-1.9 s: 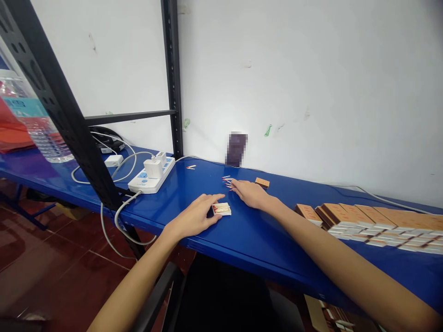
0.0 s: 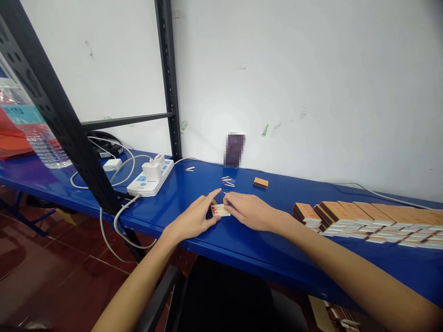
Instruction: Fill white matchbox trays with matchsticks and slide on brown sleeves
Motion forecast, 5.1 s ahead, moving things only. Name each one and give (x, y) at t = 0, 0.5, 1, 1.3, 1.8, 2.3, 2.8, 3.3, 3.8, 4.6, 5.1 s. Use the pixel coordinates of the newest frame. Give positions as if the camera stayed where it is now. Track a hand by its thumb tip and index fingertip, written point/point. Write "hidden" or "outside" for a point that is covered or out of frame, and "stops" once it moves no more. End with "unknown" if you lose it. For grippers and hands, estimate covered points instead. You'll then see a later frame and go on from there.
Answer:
red-tipped matchstick: (228, 183) (228, 183) (228, 183) (228, 183) (227, 182) (223, 205) hidden hidden hidden hidden hidden
left hand: (219, 217)/(222, 189) (219, 217)/(223, 191) (220, 217)/(224, 193) (220, 217)/(223, 190) (219, 216)/(223, 190) (220, 216)/(223, 190) (220, 216)/(223, 191) (220, 216)/(222, 190) (220, 216)/(225, 197) (220, 216)/(224, 193) (221, 215)/(230, 207)
right hand: (227, 203)/(229, 207) (231, 196)/(231, 200) (232, 185)/(233, 186) (230, 189)/(232, 194) (231, 183)/(232, 183) (228, 199)/(230, 205) (229, 180)/(228, 181) (226, 201)/(229, 206) (230, 179)/(228, 178) (228, 184)/(225, 184) (227, 181)/(227, 182)

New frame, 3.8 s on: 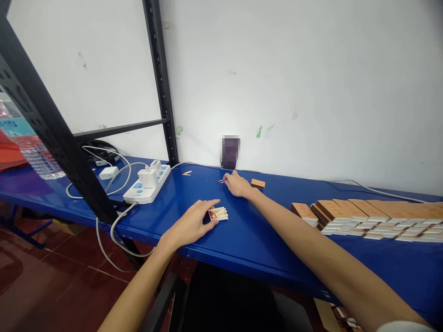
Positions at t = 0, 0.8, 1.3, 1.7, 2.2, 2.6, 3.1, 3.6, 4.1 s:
red-tipped matchstick: (221, 180) (221, 181) (222, 185) (221, 203) hidden hidden hidden hidden hidden
left hand: (218, 220)/(222, 200) (217, 220)/(220, 196) (218, 219)/(227, 210) (218, 219)/(222, 202) (217, 219)/(223, 202) (220, 218)/(223, 216) (221, 219)/(226, 215) (221, 220)/(220, 209) (220, 219)/(222, 213)
right hand: (226, 181)/(225, 181) (224, 187)/(222, 187) (224, 184)/(224, 185) (226, 201)/(226, 205) (226, 209)/(223, 207) (226, 213)/(223, 211) (225, 212)/(226, 215) (227, 210)/(226, 212) (249, 187)/(245, 174)

